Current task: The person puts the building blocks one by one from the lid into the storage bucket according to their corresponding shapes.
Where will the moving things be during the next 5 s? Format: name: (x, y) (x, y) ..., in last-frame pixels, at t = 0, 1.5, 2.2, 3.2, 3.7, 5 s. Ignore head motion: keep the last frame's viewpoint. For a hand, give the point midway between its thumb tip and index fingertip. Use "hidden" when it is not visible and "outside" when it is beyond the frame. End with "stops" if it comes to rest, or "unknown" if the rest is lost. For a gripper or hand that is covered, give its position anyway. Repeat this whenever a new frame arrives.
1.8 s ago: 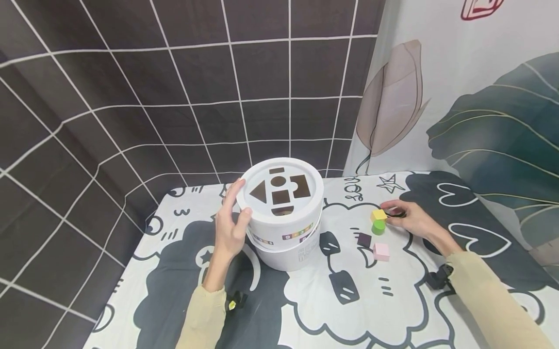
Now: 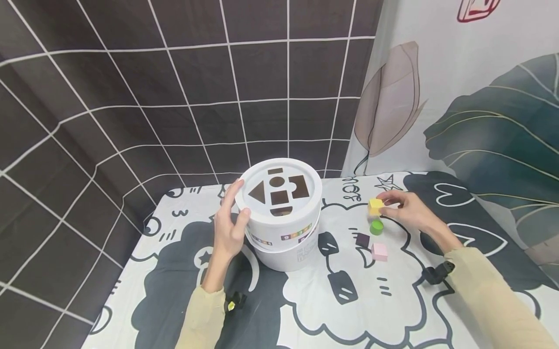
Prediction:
yellow cube block: (376, 207) (363, 188) (348, 179) (309, 179) (296, 182) hidden
right hand: (384, 205) (372, 186) (357, 177) (319, 177) (304, 181) (291, 189)

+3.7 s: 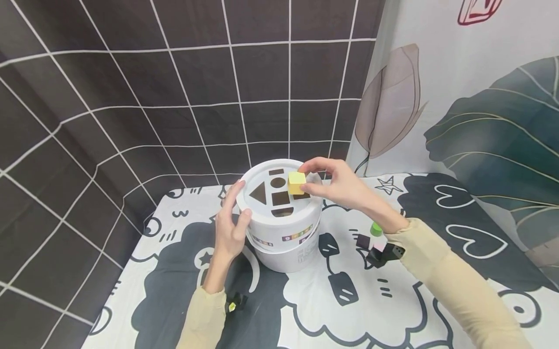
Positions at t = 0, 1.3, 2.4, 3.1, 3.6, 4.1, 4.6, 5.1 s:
right hand: (305, 182) (292, 190) (373, 195) (395, 214) (392, 220) (387, 223) (384, 225) (381, 228)

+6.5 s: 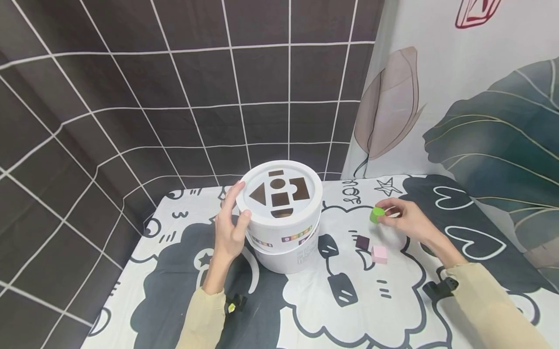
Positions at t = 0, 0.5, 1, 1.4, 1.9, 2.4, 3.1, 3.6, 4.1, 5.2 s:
green cylinder block: (377, 215) (373, 206) (366, 196) (360, 190) (349, 181) (331, 175) (305, 171) (289, 174) (282, 176) hidden
right hand: (382, 214) (379, 204) (372, 195) (365, 188) (355, 180) (336, 174) (309, 171) (294, 172) (285, 175) (307, 170)

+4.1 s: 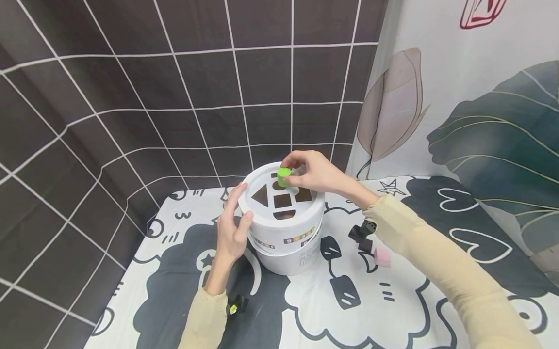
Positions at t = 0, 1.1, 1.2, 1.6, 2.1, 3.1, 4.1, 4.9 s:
pink cube block: (382, 257) (382, 257) (382, 257) (382, 257) (382, 257) (382, 257) (384, 255) (384, 239)
right hand: (288, 176) (310, 172) (320, 174) (350, 192) (378, 219) (389, 258) (390, 258) (391, 240)

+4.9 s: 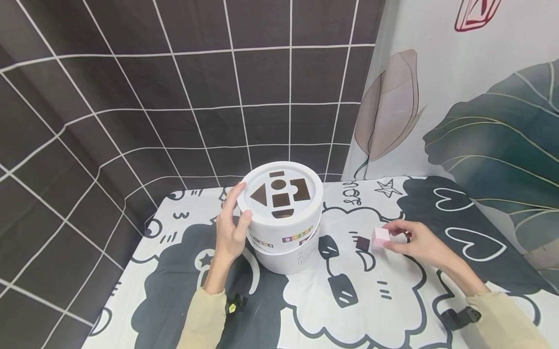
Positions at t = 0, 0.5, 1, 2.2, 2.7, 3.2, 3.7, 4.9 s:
pink cube block: (381, 238) (378, 221) (366, 194) (290, 185) (281, 193) hidden hidden hidden
right hand: (388, 239) (386, 223) (375, 197) (298, 187) (290, 194) (294, 193) (337, 183) (376, 236)

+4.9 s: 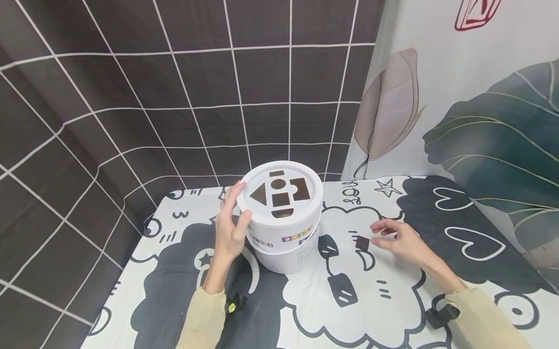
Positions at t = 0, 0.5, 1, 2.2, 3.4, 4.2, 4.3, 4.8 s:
dark purple cube block: (362, 243) (362, 243) (362, 243) (363, 244) (361, 203) (340, 186) (338, 185) (318, 184)
right hand: (376, 235) (373, 242) (370, 245) (371, 246) (370, 204) (350, 186) (346, 185) (328, 184)

